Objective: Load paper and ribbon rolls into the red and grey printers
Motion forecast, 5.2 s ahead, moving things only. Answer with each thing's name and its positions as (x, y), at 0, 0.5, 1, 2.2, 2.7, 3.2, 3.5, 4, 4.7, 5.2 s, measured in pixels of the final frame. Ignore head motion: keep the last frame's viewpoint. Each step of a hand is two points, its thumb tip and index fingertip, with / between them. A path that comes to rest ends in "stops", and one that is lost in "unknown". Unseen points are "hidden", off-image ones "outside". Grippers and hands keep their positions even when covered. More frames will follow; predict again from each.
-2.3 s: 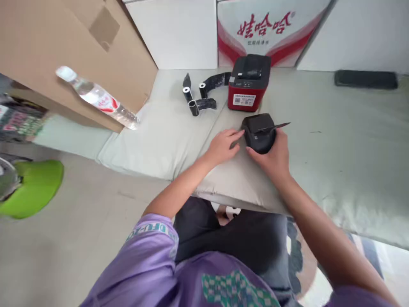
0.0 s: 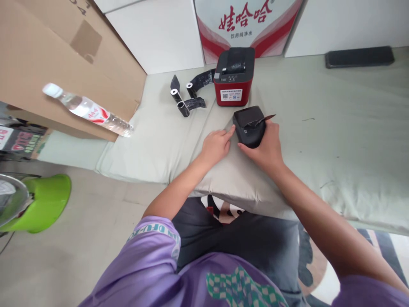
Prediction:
left hand: (226, 141)/(234, 126) (225, 141)/(235, 126) (226, 141)/(235, 126) (217, 129)/(226, 127) (221, 129)/(230, 129) (221, 129)/(230, 129) (232, 119)/(239, 118) unknown
right hand: (238, 146)/(258, 120) (238, 145)/(258, 120) (238, 144)/(258, 120) (239, 144)/(260, 118) (256, 126)/(261, 99) (255, 108)/(252, 96) (263, 100)/(254, 101) (258, 104)/(255, 106) (259, 108)/(254, 107) (259, 108)/(255, 107)

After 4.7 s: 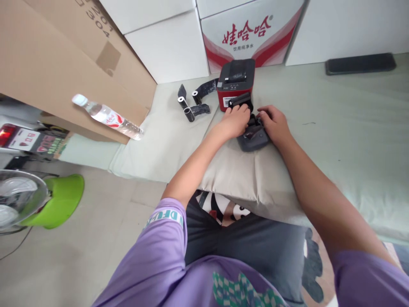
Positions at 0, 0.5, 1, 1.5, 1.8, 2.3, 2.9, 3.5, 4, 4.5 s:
small dark grey printer: (253, 134) (254, 135) (254, 139) (248, 128) (248, 128) (247, 129) (248, 129) (247, 130) (257, 135) (252, 134)
black ribbon roll with white core: hidden hidden hidden (150, 102) (165, 114) (169, 115) stops
black ribbon roll with printed tail: (197, 96) (197, 96) (197, 96) (197, 96) (197, 96) (197, 96) (197, 96) (197, 87) (228, 99) (248, 122)
left hand: (243, 125)/(248, 118) (248, 121)/(250, 128) unknown

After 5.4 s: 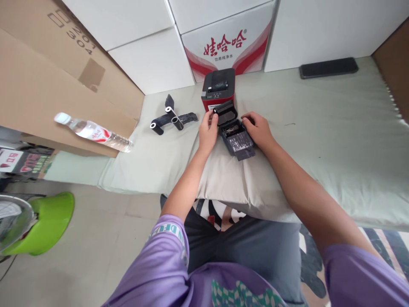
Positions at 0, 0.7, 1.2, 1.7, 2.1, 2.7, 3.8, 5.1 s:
small dark grey printer: (235, 134) (238, 137) (238, 136) (238, 138) (239, 137) (251, 117) (260, 92) (260, 92)
red printer with black lid: (219, 90) (219, 90) (219, 90) (219, 90) (219, 90) (219, 90) (220, 93) (230, 123)
left hand: (216, 112)/(217, 110) (229, 130)/(230, 120) (230, 131)/(228, 121) (229, 137)/(230, 123) (229, 139)/(231, 124) (225, 134)/(228, 117) (211, 98)/(207, 94) (211, 116)/(215, 105)
right hand: (243, 120)/(241, 121) (239, 122)/(238, 120) (238, 125)/(237, 118) (243, 122)/(240, 119) (241, 154)/(244, 137) (243, 128)/(256, 118) (217, 109)/(233, 90) (253, 106)/(240, 107)

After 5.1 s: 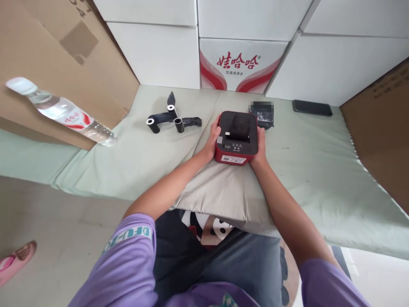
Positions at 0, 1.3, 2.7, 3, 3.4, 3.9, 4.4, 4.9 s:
black roll with white ends: hidden (244, 126) (236, 127) (242, 130) (241, 128) (228, 97) (180, 91) (184, 103)
left hand: (219, 126)/(223, 116) (225, 134)/(224, 114) (220, 130)/(228, 140) (233, 133)/(232, 141) (225, 136)/(230, 135) (222, 105)/(231, 91) (192, 94)/(185, 94) (188, 106)/(184, 100)

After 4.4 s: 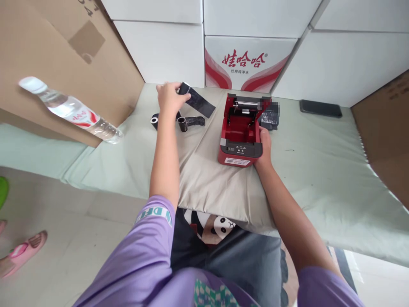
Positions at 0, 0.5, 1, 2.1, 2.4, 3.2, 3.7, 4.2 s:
black ribbon roll with white core: (156, 122) (156, 122) hidden (238, 122) (239, 129) (240, 131) (241, 134) (243, 136)
black roll with white ends: (184, 90) (188, 102) (189, 110) stops
left hand: (196, 93)/(189, 93) (192, 105)/(188, 99) (161, 89)/(143, 82) (234, 126)/(238, 121) (236, 134)/(241, 132) (237, 132)/(242, 127) (250, 132)/(238, 137) (242, 134)/(242, 141)
right hand: (265, 127)/(254, 128) (264, 127)/(254, 128) (263, 127)/(254, 128) (261, 127)/(253, 128) (261, 127)/(253, 128) (261, 127)/(253, 127) (263, 126)/(254, 125) (270, 123)/(263, 108)

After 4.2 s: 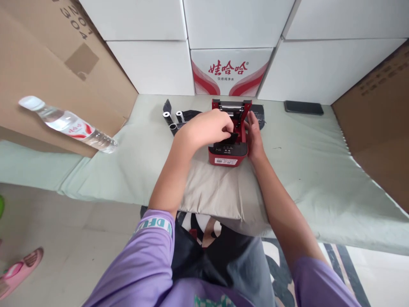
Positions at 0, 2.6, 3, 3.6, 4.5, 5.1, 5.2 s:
small dark grey printer: (258, 115) (258, 115) (258, 115) (250, 114) (223, 151) (225, 156) (224, 156)
red printer with black lid: (229, 140) (226, 105) (224, 108) stops
right hand: (253, 123)/(247, 110) (221, 115)/(235, 98) (237, 107)/(249, 88) (239, 123)/(261, 107) (212, 160)/(238, 142) (237, 137)/(232, 141) (238, 137)/(231, 142)

